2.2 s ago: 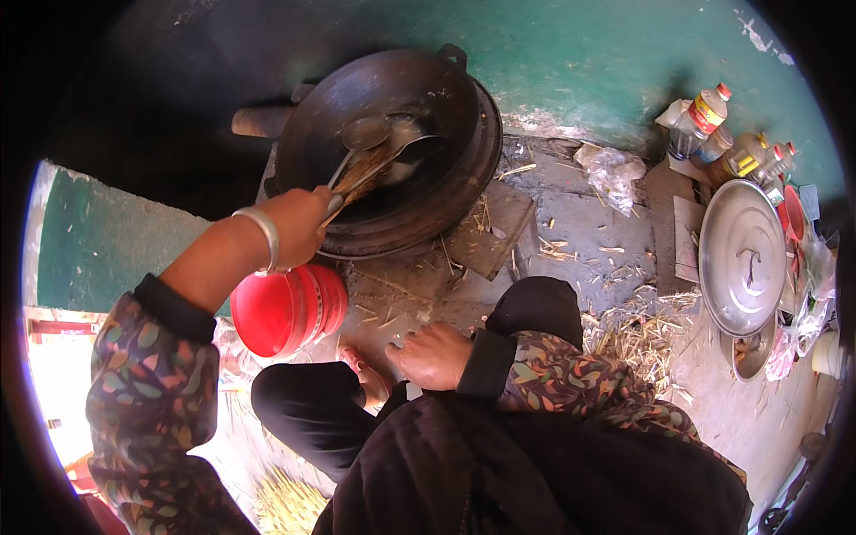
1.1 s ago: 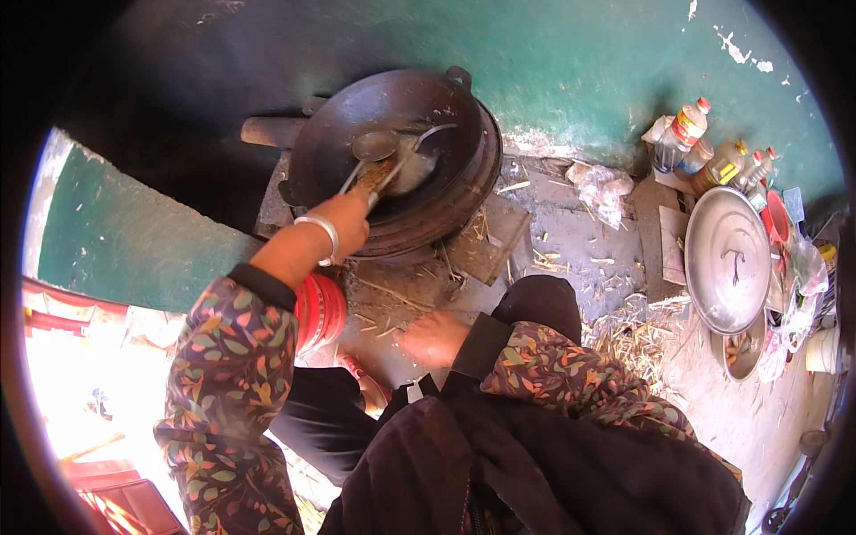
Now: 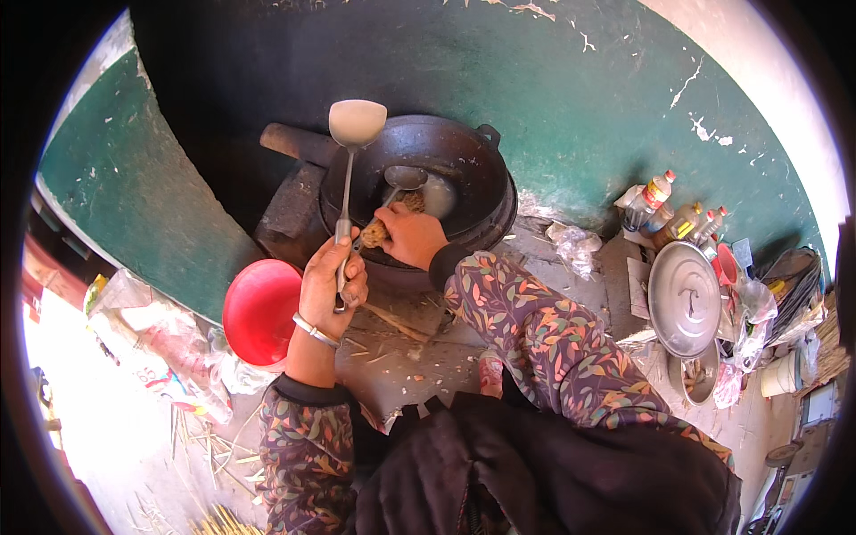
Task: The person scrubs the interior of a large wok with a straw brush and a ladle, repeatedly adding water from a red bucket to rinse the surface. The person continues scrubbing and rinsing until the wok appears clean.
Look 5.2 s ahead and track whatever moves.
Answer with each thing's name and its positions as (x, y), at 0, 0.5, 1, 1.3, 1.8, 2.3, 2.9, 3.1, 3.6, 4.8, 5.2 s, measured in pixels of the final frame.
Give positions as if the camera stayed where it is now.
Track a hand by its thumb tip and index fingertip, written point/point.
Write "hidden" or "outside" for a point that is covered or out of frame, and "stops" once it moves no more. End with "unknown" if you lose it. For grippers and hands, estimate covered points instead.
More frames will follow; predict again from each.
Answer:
metal spatula: (349, 181) (389, 216) (406, 235) (401, 228) (403, 236) (404, 230) (401, 229) (403, 227) (404, 226) (364, 170) (380, 199)
straw pot brush: (391, 219) (461, 188) (443, 201) (478, 206) (503, 182) (499, 188) (488, 169) (461, 168) (478, 175) (471, 226) (461, 211)
left hand: (343, 239)/(357, 234) (383, 268)/(391, 267) (397, 281)/(403, 282) (393, 283)/(399, 285) (389, 309)/(377, 298) (383, 316)/(370, 302) (370, 322)/(361, 307) (373, 317)/(363, 303) (394, 281)/(405, 312) (372, 237)/(367, 234) (390, 241)/(379, 249)
right hand: (386, 245)/(380, 214) (467, 208)/(461, 184) (452, 232)/(445, 206) (480, 232)/(476, 205) (511, 203)/(512, 177) (502, 203)/(504, 181) (491, 184)/(491, 161) (470, 186)/(470, 162) (487, 214)/(489, 181) (520, 268)/(521, 240) (514, 251)/(504, 221)

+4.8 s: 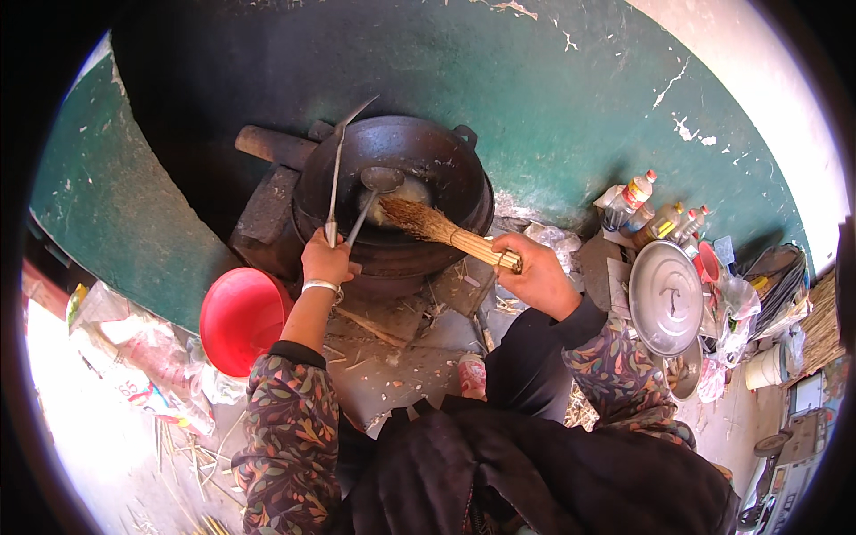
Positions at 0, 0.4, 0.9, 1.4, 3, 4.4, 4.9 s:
metal spatula: (336, 174) (352, 203) (350, 204) (336, 164) (265, 183) (241, 195) (254, 188)
metal ladle: (366, 209) (367, 212) (359, 217) (335, 184) (274, 137) (244, 192) (273, 172)
straw pot brush: (445, 231) (435, 214) (457, 198) (425, 203) (371, 198) (370, 212) (387, 208)
left hand: (345, 243)/(340, 240) (363, 246)/(352, 255) (372, 262)/(363, 257) (353, 251)/(344, 240) (298, 264)/(294, 254) (277, 267)/(274, 259) (286, 263)/(283, 256)
right hand: (496, 273)/(497, 245) (490, 255)/(479, 225) (497, 232)/(491, 201) (450, 213)/(444, 201) (425, 198)/(403, 185) (411, 209)/(392, 195) (420, 226)/(403, 215)

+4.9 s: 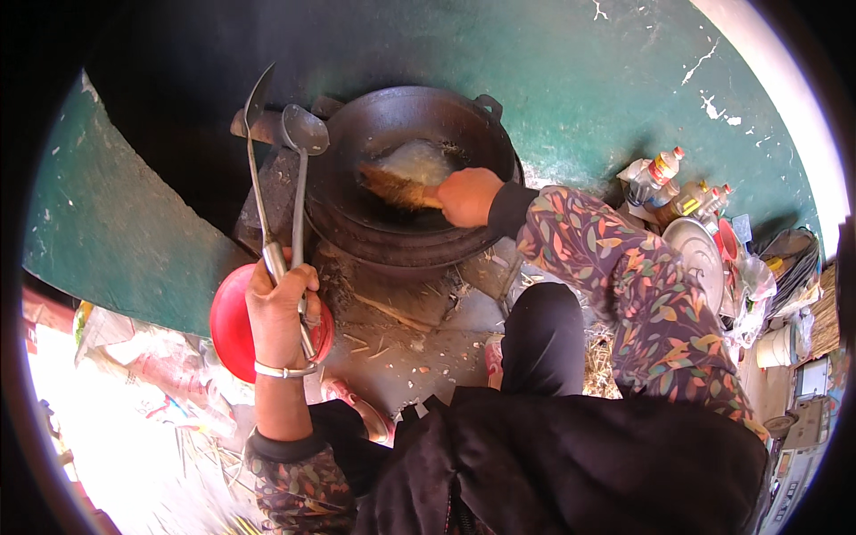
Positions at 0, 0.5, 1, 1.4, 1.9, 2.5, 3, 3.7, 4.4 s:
metal spatula: (255, 185) (263, 173) (251, 184) (272, 176) (276, 177) (285, 177) (279, 183) (289, 180) (356, 193)
metal ladle: (300, 194) (309, 183) (296, 192) (314, 190) (318, 190) (328, 188) (319, 193) (330, 190) (385, 214)
straw pot brush: (408, 191) (397, 160) (429, 123) (474, 130) (473, 187) (426, 182) (487, 185) (449, 150) (486, 173)
left hand: (302, 268)/(298, 260) (310, 263)/(304, 252) (301, 271)/(298, 260) (313, 260)/(310, 246) (320, 251)/(315, 241) (328, 248)/(324, 240) (322, 250)/(319, 241) (333, 248)/(327, 243) (386, 255)/(380, 257)
right hand: (446, 211)/(426, 198) (419, 184)/(412, 173) (466, 146)/(461, 139) (513, 145)/(506, 141) (511, 173)/(493, 166) (463, 185)/(453, 178) (520, 182)/(498, 174) (494, 165)/(482, 151) (522, 214)/(519, 186)

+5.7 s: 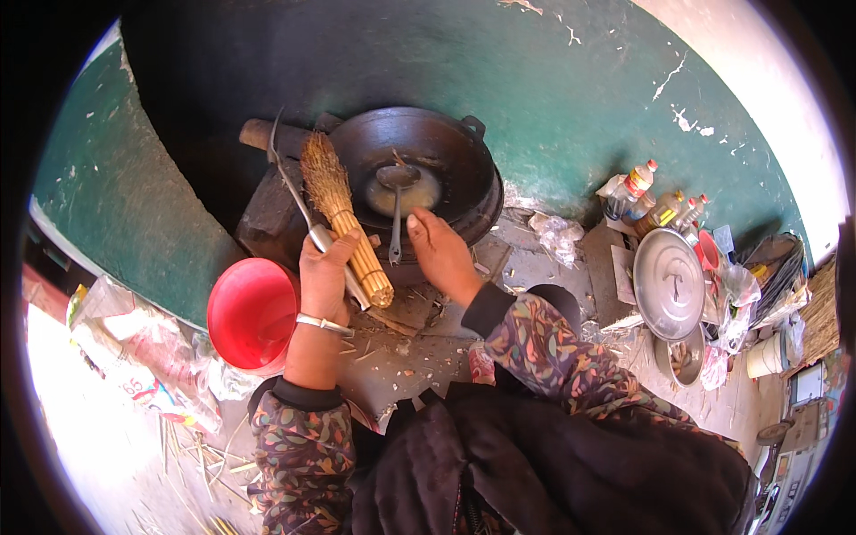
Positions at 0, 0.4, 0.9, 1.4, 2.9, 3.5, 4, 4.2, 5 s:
metal spatula: (294, 194) (264, 196) (241, 203) (195, 236) (209, 250) (196, 250) (204, 249) (207, 246) (199, 249)
metal ladle: (397, 214) (406, 201) (452, 195) (403, 184) (418, 204) (295, 77) (437, 179) (417, 200) (366, 117)
straw pot brush: (342, 218) (315, 215) (294, 221) (247, 247) (256, 255) (245, 261) (252, 258) (254, 255) (248, 260)
left hand: (352, 232)/(338, 235) (320, 221)/(316, 216) (294, 225)/(291, 220) (248, 253)/(252, 249) (249, 261)/(261, 252) (236, 266)/(250, 256) (244, 263)/(257, 255) (248, 258)/(260, 250) (242, 264)/(254, 256)
right hand: (407, 227)/(410, 214) (407, 225)/(411, 223) (474, 227)/(467, 204) (427, 209)/(422, 197) (450, 227)/(440, 212) (316, 107)/(312, 97) (475, 207)/(462, 189) (464, 226)/(451, 209) (387, 131)/(388, 138)

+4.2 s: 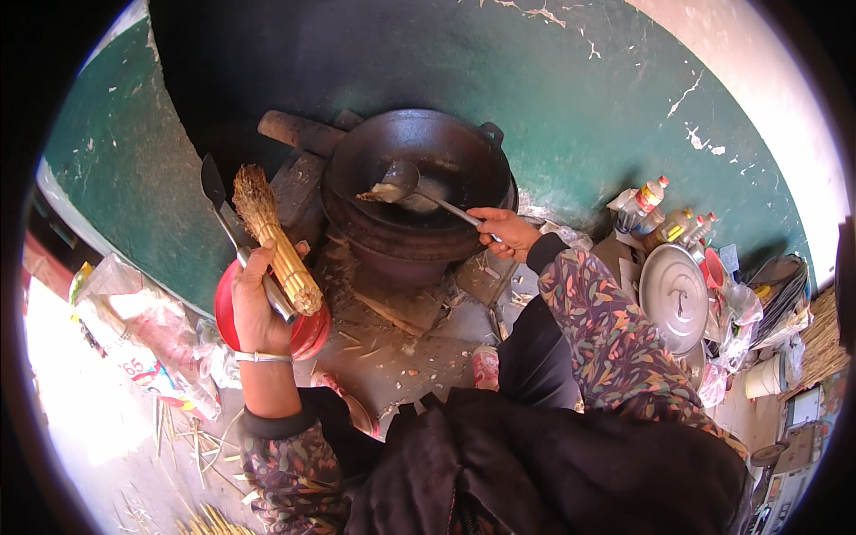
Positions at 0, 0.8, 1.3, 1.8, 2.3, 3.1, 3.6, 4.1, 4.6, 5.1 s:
metal ladle: (436, 201) (393, 115) (409, 174) (446, 187) (436, 188) (421, 208) (437, 186) (329, 73) (406, 193) (448, 182)
right hand: (480, 229)/(469, 212) (413, 130)/(414, 138) (452, 211)/(439, 189) (480, 231)/(468, 202) (472, 225)/(458, 202) (460, 238)/(449, 223) (471, 216)/(462, 202) (350, 104)/(346, 89) (445, 231)/(438, 211) (483, 219)/(474, 200)

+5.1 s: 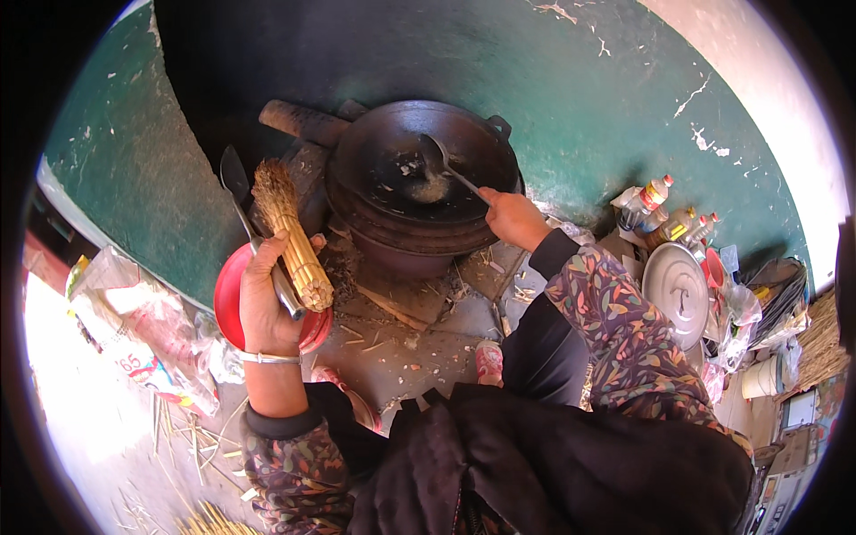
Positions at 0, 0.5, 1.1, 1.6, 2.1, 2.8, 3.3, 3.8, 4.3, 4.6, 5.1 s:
metal spatula: (245, 221) (242, 218) (250, 217) (251, 221) (240, 228) (294, 184) (401, 184) (428, 204) (432, 205) (417, 209) (403, 217)
metal ladle: (455, 174) (451, 187) (462, 184) (451, 194) (438, 172) (422, 120) hidden hidden hidden hidden hidden
straw pot brush: (290, 235) (288, 234) (294, 233) (294, 235) (285, 244) (352, 211) (444, 210) (452, 210) (461, 220) stops
left hand: (281, 234)/(295, 227) (279, 231)/(293, 227) (285, 228)/(300, 225) (285, 229)/(298, 225) (276, 245)/(288, 238) (352, 213)/(356, 208) (451, 225)/(440, 224) (465, 235)/(452, 231) (465, 228)/(459, 226) (455, 232)/(446, 229) (444, 249)/(433, 246)
right hand: (490, 213)/(481, 193) (505, 211)/(485, 197) (507, 208)/(496, 190) (489, 229)/(481, 214) (471, 198)/(462, 187) (446, 155)/(444, 140) (485, 241)/(463, 262) (486, 254)/(470, 268) (480, 252)/(465, 262) (488, 258)/(471, 260) (485, 271)/(472, 263)

